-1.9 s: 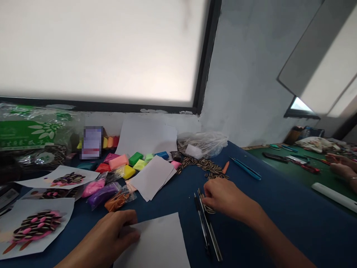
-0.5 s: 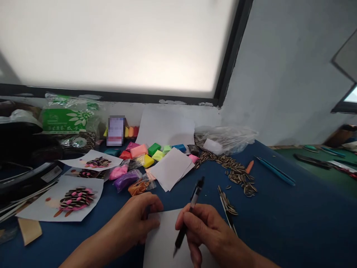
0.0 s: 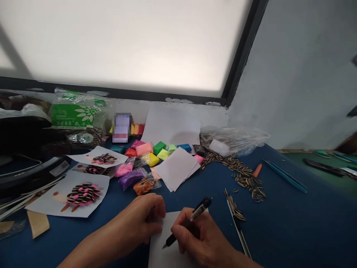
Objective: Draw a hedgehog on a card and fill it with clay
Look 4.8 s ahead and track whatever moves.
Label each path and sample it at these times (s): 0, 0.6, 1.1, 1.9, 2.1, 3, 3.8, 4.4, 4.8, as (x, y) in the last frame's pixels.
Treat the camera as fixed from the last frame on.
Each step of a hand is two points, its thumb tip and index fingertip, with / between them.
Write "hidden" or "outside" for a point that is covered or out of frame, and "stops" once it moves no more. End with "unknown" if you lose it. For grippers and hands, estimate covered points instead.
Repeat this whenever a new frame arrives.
black pen: (187, 223) (190, 223) (226, 192) (193, 223) (192, 226) (188, 227) (189, 228) (189, 230) (189, 231)
white drawing card: (174, 244) (175, 243) (185, 243) (176, 244) stops
left hand: (157, 229)/(161, 220) (154, 231)/(161, 220) (153, 240)/(164, 223) (154, 218)/(155, 221) (155, 214)/(155, 221) (146, 252)/(161, 230) (145, 251)/(158, 228) stops
right hand: (167, 228)/(177, 238) (175, 223)/(177, 234) (213, 183)/(212, 198) (174, 221)/(180, 233) (169, 232)/(177, 236) (168, 234)/(170, 233) (171, 238)/(173, 240) (172, 241)/(171, 239) (171, 242)/(169, 240)

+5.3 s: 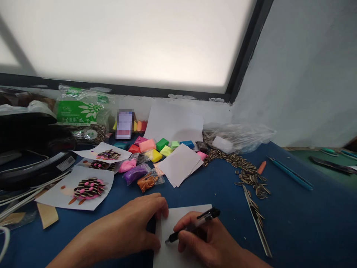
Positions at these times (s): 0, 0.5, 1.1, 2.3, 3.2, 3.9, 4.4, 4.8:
left hand: (150, 244)/(162, 222) (151, 244)/(164, 221) (150, 244)/(163, 223) (151, 250)/(162, 225) (148, 251)/(161, 231) stops
right hand: (175, 236)/(173, 234) (175, 237)/(173, 236) (178, 235)/(175, 236) (177, 240)/(176, 238) (178, 237)/(175, 238) (180, 237)/(178, 237) (183, 238)/(183, 236) (185, 235)/(185, 234)

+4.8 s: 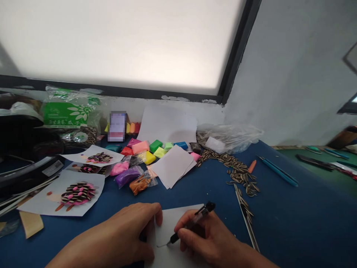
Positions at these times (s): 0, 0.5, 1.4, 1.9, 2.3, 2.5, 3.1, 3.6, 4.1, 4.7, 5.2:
black pen: (191, 224) (192, 224) (195, 224) (194, 223) (195, 220) (195, 221) (195, 222) (196, 218) (197, 221) stops
left hand: (140, 252)/(155, 232) (138, 254)/(155, 232) (138, 255)/(154, 233) (138, 254)/(153, 233) (139, 253)/(155, 232) (138, 255)/(155, 232) (138, 254)/(154, 233) (137, 255)/(154, 233) (139, 255)/(162, 229) (142, 253)/(165, 225) (142, 252)/(164, 226)
right hand: (176, 235)/(176, 234) (176, 231)/(176, 232) (180, 232)/(181, 233) (178, 233)/(177, 232) (179, 227)/(180, 231) (179, 227)/(179, 230) (179, 230)/(180, 231) (179, 224)/(182, 228) (180, 227)/(181, 228) (180, 232)/(180, 232) (181, 229)/(180, 228)

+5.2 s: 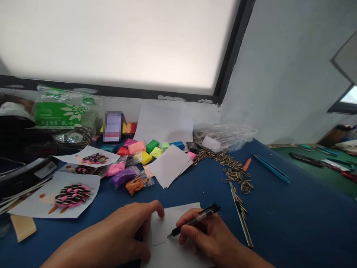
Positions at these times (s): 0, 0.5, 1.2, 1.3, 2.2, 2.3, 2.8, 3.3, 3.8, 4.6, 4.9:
left hand: (139, 251)/(161, 225) (138, 252)/(160, 224) (146, 247)/(166, 218) (145, 250)/(167, 219) (143, 253)/(168, 222) (144, 252)/(170, 220) (144, 251)/(172, 215) (143, 251)/(171, 216) (144, 250)/(171, 215) (145, 248)/(173, 213) (147, 249)/(174, 214)
right hand: (176, 227)/(176, 226) (180, 219)/(179, 221) (181, 219)/(180, 221) (181, 219)/(180, 222) (180, 221)/(180, 222) (180, 222)/(180, 222) (181, 220)/(180, 221) (182, 222)/(180, 224) (180, 223)/(179, 223) (185, 224)/(180, 224) (185, 221)/(181, 222)

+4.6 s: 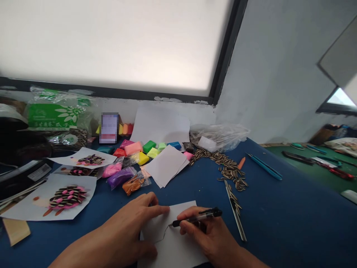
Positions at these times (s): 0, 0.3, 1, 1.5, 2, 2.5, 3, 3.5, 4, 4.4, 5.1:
black pen: (195, 218) (196, 216) (200, 214) (202, 214) (204, 213) (207, 213) (209, 213) (212, 214) (214, 215) (217, 216) (220, 217)
right hand: (181, 222)/(177, 222) (181, 218)/(177, 219) (184, 214)/(182, 218) (186, 213)/(185, 217) (186, 211)/(186, 217) (189, 212)/(188, 218) (191, 212)/(190, 219) (193, 212)/(194, 220) (194, 213)/(198, 225) (196, 214)/(202, 227) (200, 217)/(208, 230)

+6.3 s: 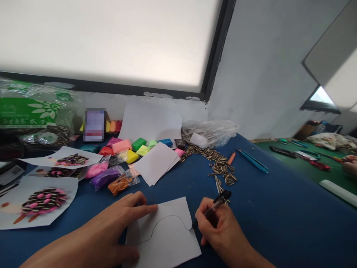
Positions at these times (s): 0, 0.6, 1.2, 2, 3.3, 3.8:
black pen: (211, 211) (191, 230) (173, 241) (170, 238) (182, 241) (192, 239)
left hand: (123, 256)/(151, 208) (116, 262)/(154, 209) (119, 264)/(156, 211) (119, 260)/(156, 212) (116, 265)/(154, 209) (113, 267)/(150, 207)
right hand: (193, 217)/(201, 225) (168, 238)/(172, 236) (153, 252)/(154, 251) (147, 251)/(153, 247) (165, 252)/(163, 249) (174, 247)/(176, 253)

